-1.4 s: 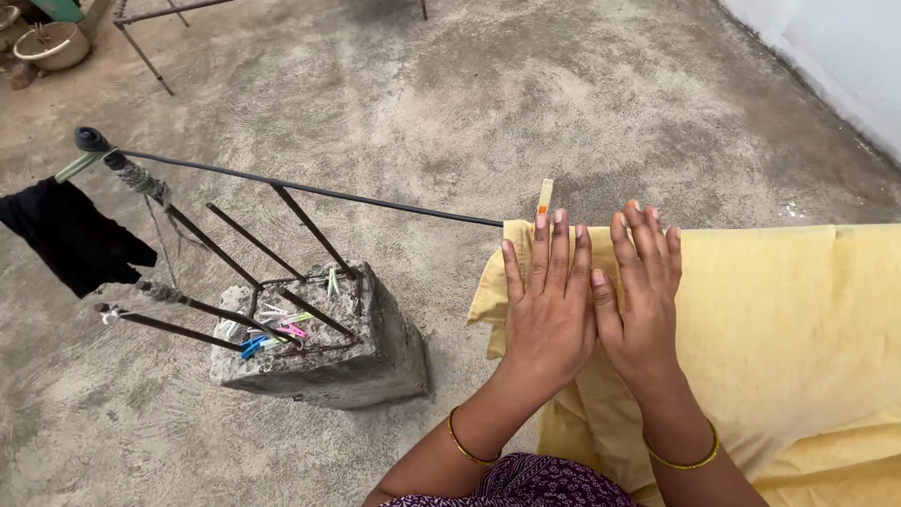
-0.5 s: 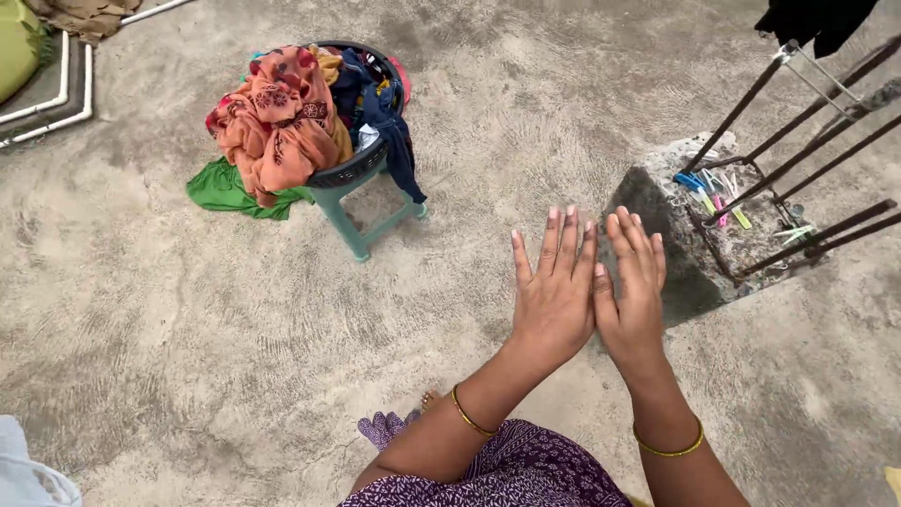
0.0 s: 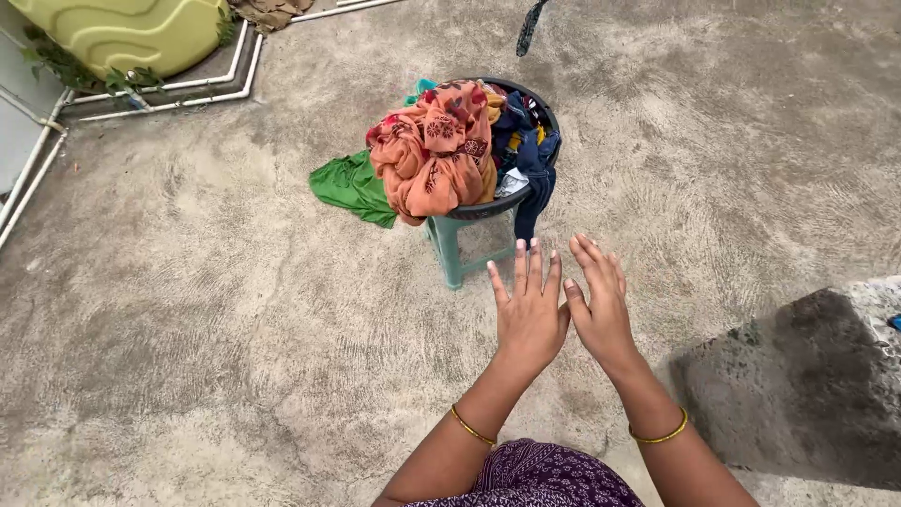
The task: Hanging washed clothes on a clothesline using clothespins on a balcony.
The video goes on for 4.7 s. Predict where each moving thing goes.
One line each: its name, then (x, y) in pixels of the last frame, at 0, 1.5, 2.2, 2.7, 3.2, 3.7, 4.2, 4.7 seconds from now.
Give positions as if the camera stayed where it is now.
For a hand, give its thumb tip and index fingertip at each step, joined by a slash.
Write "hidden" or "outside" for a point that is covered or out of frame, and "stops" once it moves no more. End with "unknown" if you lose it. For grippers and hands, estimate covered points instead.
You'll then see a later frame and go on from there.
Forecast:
peach floral-print cloth: (434, 148) (434, 148) (429, 128) (402, 79) (352, 38) (374, 49) (396, 47) (406, 39)
mustard yellow cloth: (490, 141) (490, 141) (490, 141) (490, 141) (478, 136) (469, 86) (478, 5) outside
left hand: (569, 300)/(554, 253) (433, 177)/(402, 141) (431, 133)/(395, 92) (389, 51)/(386, 50) (330, 21)/(331, 20) (356, 30)/(355, 28) (382, 20)/(377, 17) (401, 15)/(399, 14)
right hand: (568, 282)/(573, 240) (450, 178)/(430, 134) (460, 131)/(464, 121) (415, 16)/outside (453, 149)/(467, 100) (483, 60)/(491, 60) outside outside

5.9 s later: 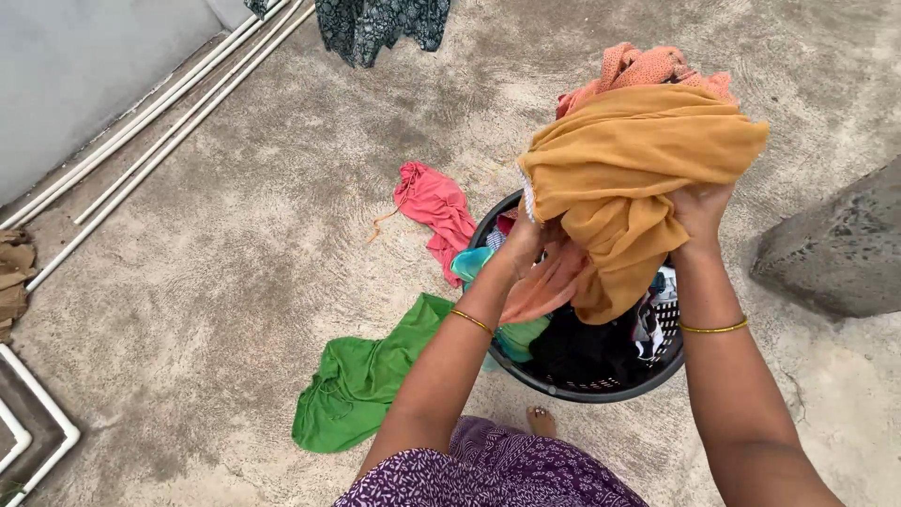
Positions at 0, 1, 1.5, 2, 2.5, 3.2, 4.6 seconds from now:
peach floral-print cloth: (641, 73) (620, 221) stops
mustard yellow cloth: (633, 176) (593, 254) (548, 278) stops
blue and lime green cloth: (486, 282) (481, 281) (461, 270) (498, 246) (504, 249) (553, 172) (596, 234)
left hand: (539, 188)/(570, 187) (474, 296)/(467, 282) (433, 306)/(426, 294) (476, 305)/(467, 281) (483, 276)/(472, 267) (523, 202)/(492, 177) (570, 227)/(576, 225)
right hand: (666, 174)/(708, 135) (523, 257)/(519, 235) (470, 281)/(467, 272) (552, 227)/(548, 227) (563, 267)/(588, 220) (595, 165)/(611, 152) (590, 279)/(640, 235)

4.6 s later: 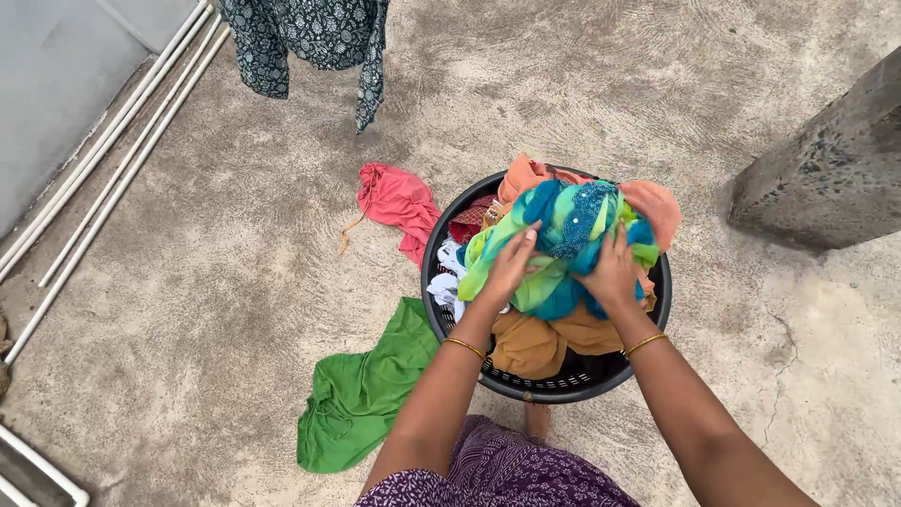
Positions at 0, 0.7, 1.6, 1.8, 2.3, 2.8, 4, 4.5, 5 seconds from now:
peach floral-print cloth: (641, 204) (641, 204) (641, 204) (641, 204) (641, 204) (641, 204) (564, 209) (520, 222) (488, 248)
mustard yellow cloth: (552, 338) (552, 338) (552, 338) (552, 338) (552, 338) (552, 338) (546, 298) (534, 310) (503, 345)
blue and lime green cloth: (560, 242) (632, 170) (646, 184) (613, 227) (505, 277) (398, 227) (470, 289) (454, 292) (420, 280)
left hand: (534, 235)/(543, 227) (504, 285)/(457, 262) (533, 186)/(526, 127) (591, 294)/(551, 183) (515, 293)/(475, 237) (394, 232)/(358, 219) (484, 283)/(440, 272) (476, 286)/(432, 290) (449, 303)/(446, 285)
right hand: (566, 279)/(609, 226) (683, 170)/(693, 147) (719, 181)/(776, 152) (627, 231)/(662, 196) (518, 273)/(511, 237) (522, 338)/(523, 261) (567, 249)/(596, 214) (544, 273)/(561, 237) (504, 320)/(510, 274)

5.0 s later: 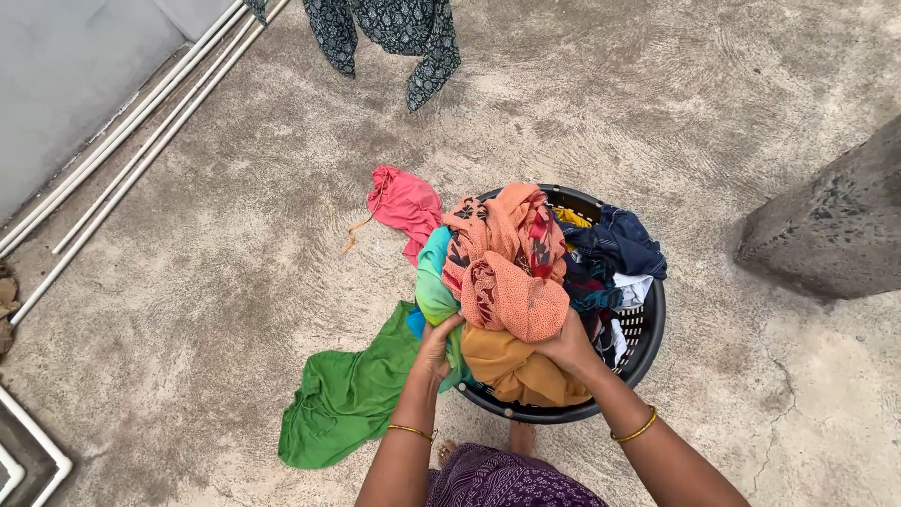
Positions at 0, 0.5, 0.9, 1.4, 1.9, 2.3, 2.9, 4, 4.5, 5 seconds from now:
peach floral-print cloth: (507, 265) (563, 229) (701, 281) outside outside outside outside outside outside outside
mustard yellow cloth: (518, 363) (563, 420) (695, 496) outside outside outside outside outside outside outside
blue and lime green cloth: (436, 289) (454, 242) (552, 258) outside outside outside (808, 41) outside outside outside
left hand: (462, 315)/(461, 297) (491, 290)/(479, 265) (585, 315)/(568, 275) outside outside outside (832, 97)/(797, 80) outside outside outside
right hand: (516, 338)/(527, 293) (572, 319)/(595, 261) (673, 370)/(703, 312) outside outside outside outside outside outside outside

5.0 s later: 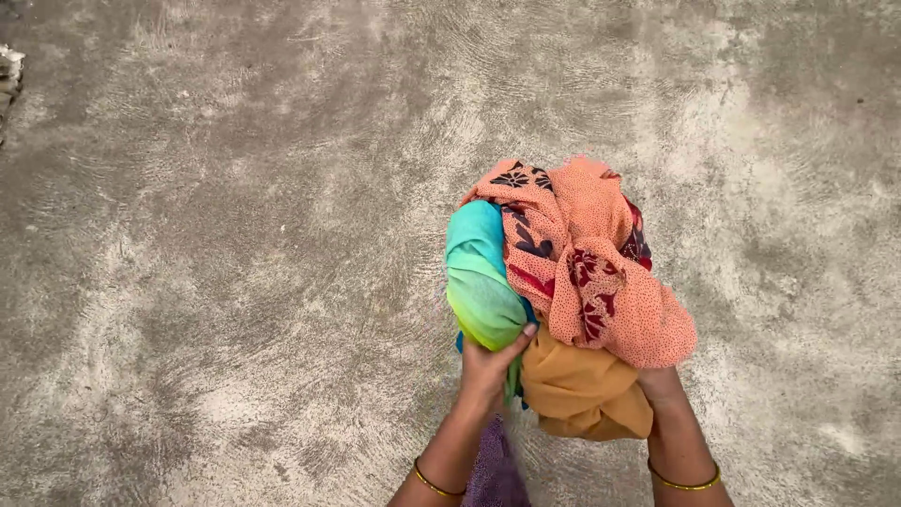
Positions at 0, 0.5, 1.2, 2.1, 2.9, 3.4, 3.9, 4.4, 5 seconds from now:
peach floral-print cloth: (584, 261) (583, 169) (577, 22) outside outside outside outside outside hidden
mustard yellow cloth: (584, 387) (580, 256) (565, 66) outside outside outside outside outside hidden
blue and lime green cloth: (484, 279) (502, 189) (507, 24) outside outside outside outside outside hidden
left hand: (531, 335)/(505, 306) (553, 165)/(535, 155) outside outside outside outside outside outside outside
right hand: (609, 344)/(626, 299) (607, 190)/(610, 174) outside outside outside outside outside outside outside

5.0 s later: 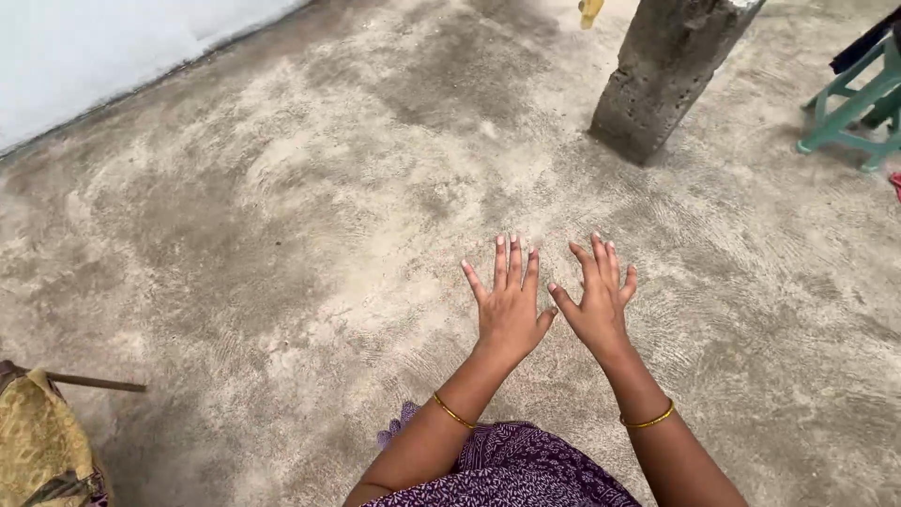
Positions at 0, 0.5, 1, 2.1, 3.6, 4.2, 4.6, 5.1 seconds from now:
pink garment with orange drawstring: (895, 184) (895, 184) (895, 184) (895, 184) (895, 184) (895, 184) outside outside
left hand: (551, 312)/(529, 251) (751, 260)/(758, 200) (825, 195)/(835, 145) (832, 117)/(837, 98) outside outside outside outside/(890, 160)
right hand: (548, 286)/(572, 243) (756, 237)/(804, 208) (835, 174)/(880, 155) unknown

